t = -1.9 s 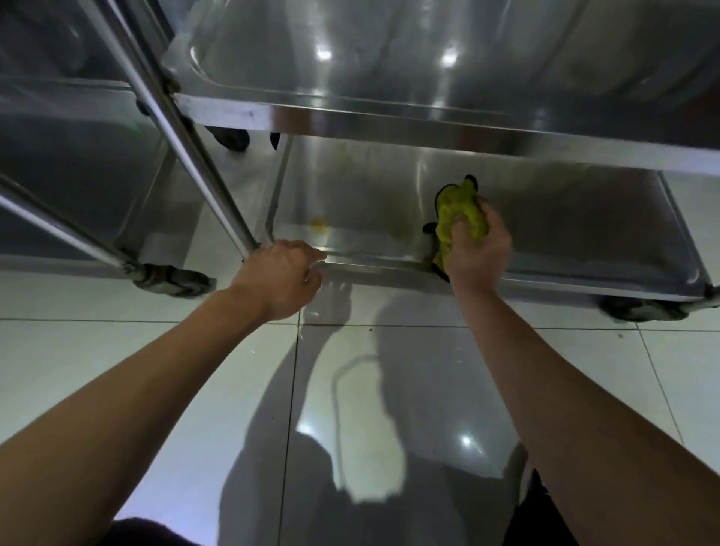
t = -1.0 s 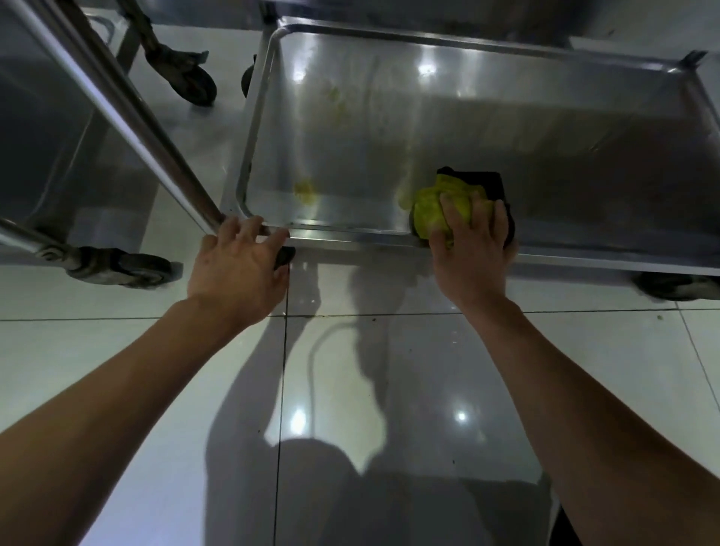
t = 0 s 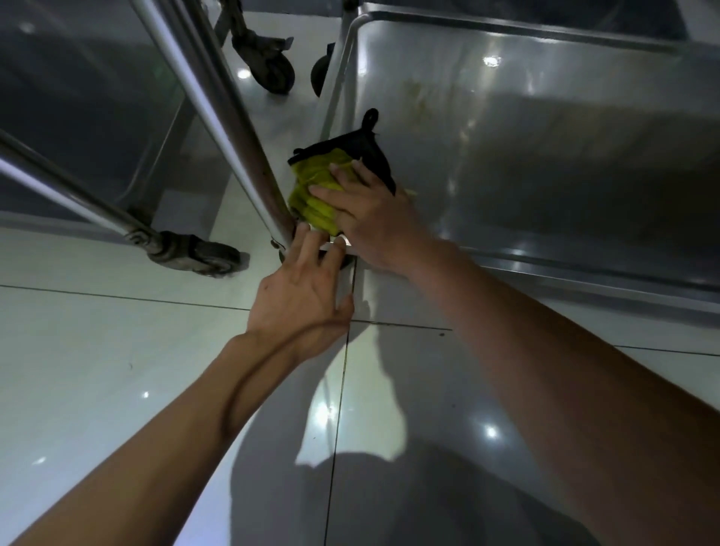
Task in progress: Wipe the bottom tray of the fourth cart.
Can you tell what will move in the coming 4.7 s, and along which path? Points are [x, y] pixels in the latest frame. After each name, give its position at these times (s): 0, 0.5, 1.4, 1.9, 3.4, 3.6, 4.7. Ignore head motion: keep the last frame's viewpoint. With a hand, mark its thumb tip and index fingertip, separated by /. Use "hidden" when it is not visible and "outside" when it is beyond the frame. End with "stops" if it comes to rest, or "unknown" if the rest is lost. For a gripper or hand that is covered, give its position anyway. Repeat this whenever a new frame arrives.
yellow-green cleaning cloth with black trim: [335, 180] [483, 200] [503, 211] [518, 234] outside [683, 251] [416, 185]
left hand: [349, 296]/[340, 249] [349, 287]/[347, 241] [388, 306]/[377, 241] [427, 327]/[427, 283] [554, 285]/[535, 273] [498, 274]/[483, 275] [417, 262]/[392, 251]
right hand: [331, 221]/[311, 184] [489, 235]/[469, 202] [497, 251]/[483, 215] [512, 271]/[498, 231] outside [667, 284]/[648, 248] [411, 213]/[393, 184]

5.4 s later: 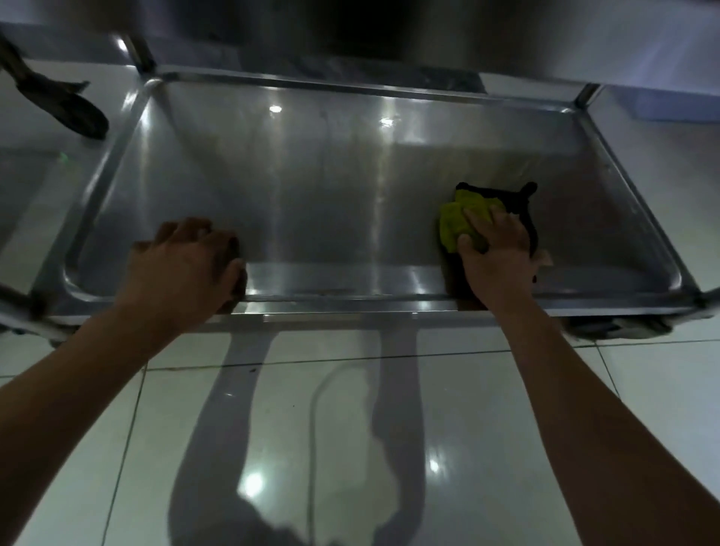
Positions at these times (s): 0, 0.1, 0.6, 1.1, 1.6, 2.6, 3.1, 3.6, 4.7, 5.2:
yellow-green cleaning cloth with black trim: [481, 218] [466, 214] [263, 179] [113, 174] [331, 173] [425, 257] [430, 260] [571, 256] [446, 213] [595, 210]
left hand: [239, 265]/[227, 245] [231, 263]/[217, 238] [189, 266]/[181, 238] [182, 278]/[183, 241] [263, 257]/[259, 223] [370, 291]/[367, 294] [399, 316]/[389, 309] [497, 294]/[489, 286] [446, 288]/[430, 279] [459, 268]/[439, 246]
right hand: [466, 237]/[471, 212] [450, 231]/[454, 207] [243, 193]/[239, 173] [100, 190]/[84, 172] [321, 189]/[316, 163] [418, 282]/[412, 251] [421, 286]/[413, 254] [563, 278]/[554, 249] [440, 230]/[420, 215] [593, 225]/[583, 201]

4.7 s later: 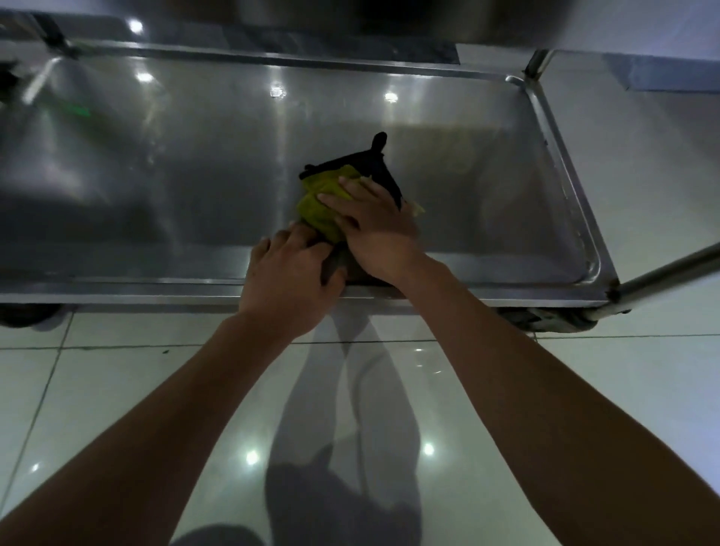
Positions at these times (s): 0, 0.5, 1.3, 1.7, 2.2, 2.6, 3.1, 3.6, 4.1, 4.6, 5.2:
yellow-green cleaning cloth with black trim: [343, 194] [519, 191] [340, 149] [427, 149] [551, 181] [549, 247] [496, 256] [393, 259] [541, 244] [546, 163] [495, 232]
left hand: [334, 273]/[321, 263] [353, 253]/[337, 229] [356, 234]/[340, 207] [374, 246]/[339, 205] [444, 292]/[420, 270] [442, 294]/[422, 271] [374, 305]/[356, 283] [355, 301]/[354, 241] [413, 270]/[403, 249] [422, 267]/[418, 258] [414, 270]/[416, 254]
right hand: [335, 211]/[318, 195] [513, 207]/[509, 181] [330, 167]/[314, 149] [423, 164]/[413, 142] [544, 194]/[538, 169] [536, 268]/[532, 237] [477, 273]/[476, 246] [378, 278]/[370, 259] [529, 255]/[525, 235] [534, 166]/[532, 153] [476, 247]/[480, 219]

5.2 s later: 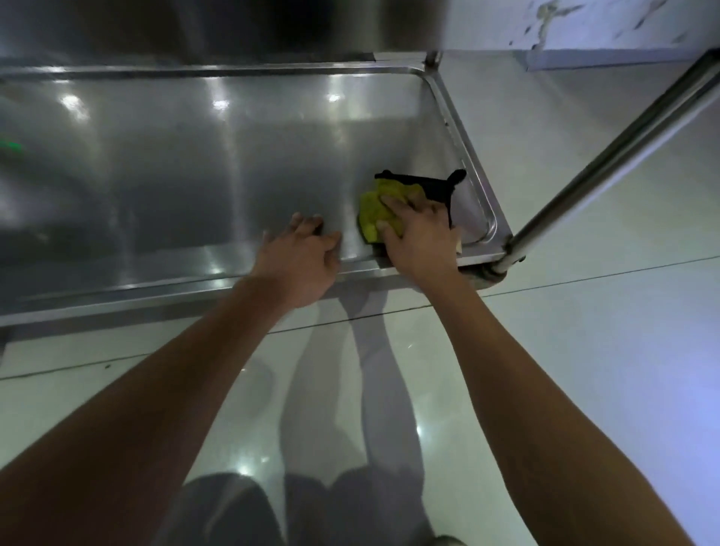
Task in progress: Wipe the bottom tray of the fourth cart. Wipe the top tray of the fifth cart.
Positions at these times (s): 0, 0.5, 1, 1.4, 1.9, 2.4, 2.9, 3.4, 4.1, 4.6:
yellow-green cleaning cloth with black trim: [401, 207] [278, 242] [140, 297] outside hidden hidden hidden hidden hidden hidden
left hand: [331, 250]/[336, 236] [188, 287]/[198, 274] [40, 365]/[56, 327] unknown
right hand: [385, 222]/[388, 198] [253, 266]/[261, 233] [145, 325]/[142, 281] outside unknown

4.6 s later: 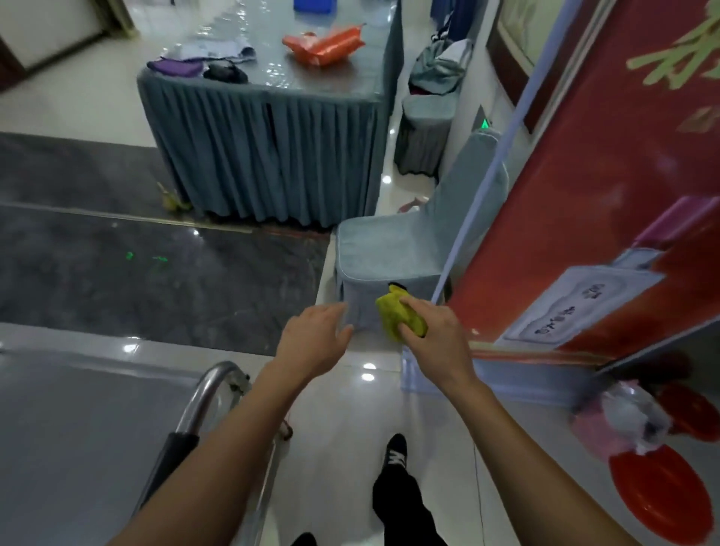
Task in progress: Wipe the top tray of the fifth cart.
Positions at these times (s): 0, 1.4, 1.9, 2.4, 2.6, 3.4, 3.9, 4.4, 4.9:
yellow-green cleaning cloth with black trim: [399, 313] [145, 185] [86, 234] [88, 278] [112, 298] [218, 389] [200, 435] [208, 436] [231, 435]
left hand: [350, 326]/[345, 305] [136, 218]/[120, 227] [107, 266]/[96, 284] [131, 292]/[131, 310] [160, 294]/[163, 311] [250, 381]/[248, 394] [248, 425]/[246, 439] [256, 418]/[256, 429] [267, 414]/[264, 432]
right hand: [404, 328]/[400, 299] [155, 186]/[138, 179] [95, 230]/[73, 234] [93, 272]/[78, 284] [116, 290]/[104, 304] [221, 383]/[212, 396] [202, 429]/[191, 441] [217, 426]/[207, 441] [236, 424]/[233, 442]

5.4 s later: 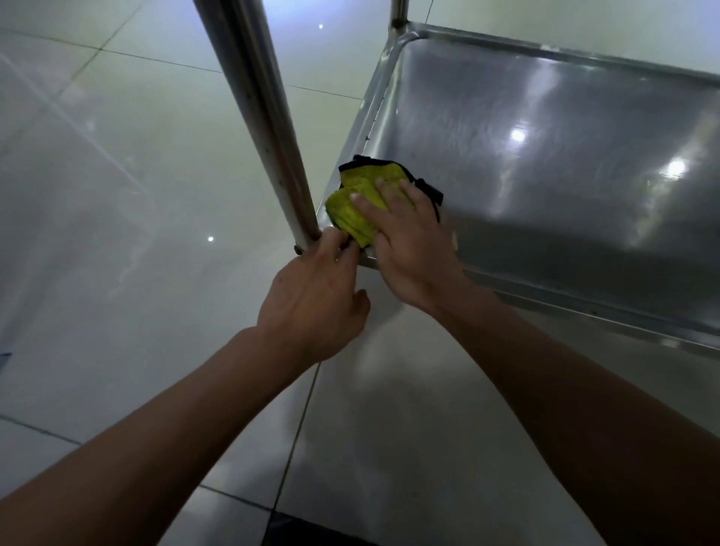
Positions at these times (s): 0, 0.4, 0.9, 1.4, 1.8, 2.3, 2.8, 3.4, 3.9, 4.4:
yellow-green cleaning cloth with black trim: [376, 198] [442, 208] [656, 262] [619, 247] [444, 181] [370, 154] [576, 182] [682, 219] [401, 142] [474, 149]
left hand: [362, 289]/[357, 253] [399, 268]/[372, 249] [491, 276]/[475, 259] [441, 253]/[415, 239] [420, 253]/[397, 241] [417, 255]/[402, 231] [500, 241]/[491, 216] [471, 254]/[469, 214] [469, 247]/[467, 216] [468, 254]/[465, 215]
right hand: [376, 226]/[355, 195] [448, 236]/[428, 196] [665, 303]/[648, 255] [614, 280]/[601, 236] [447, 205]/[420, 172] [372, 171]/[350, 145] [571, 211]/[568, 172] [673, 245]/[671, 203] [404, 164]/[381, 129] [481, 170]/[466, 137]

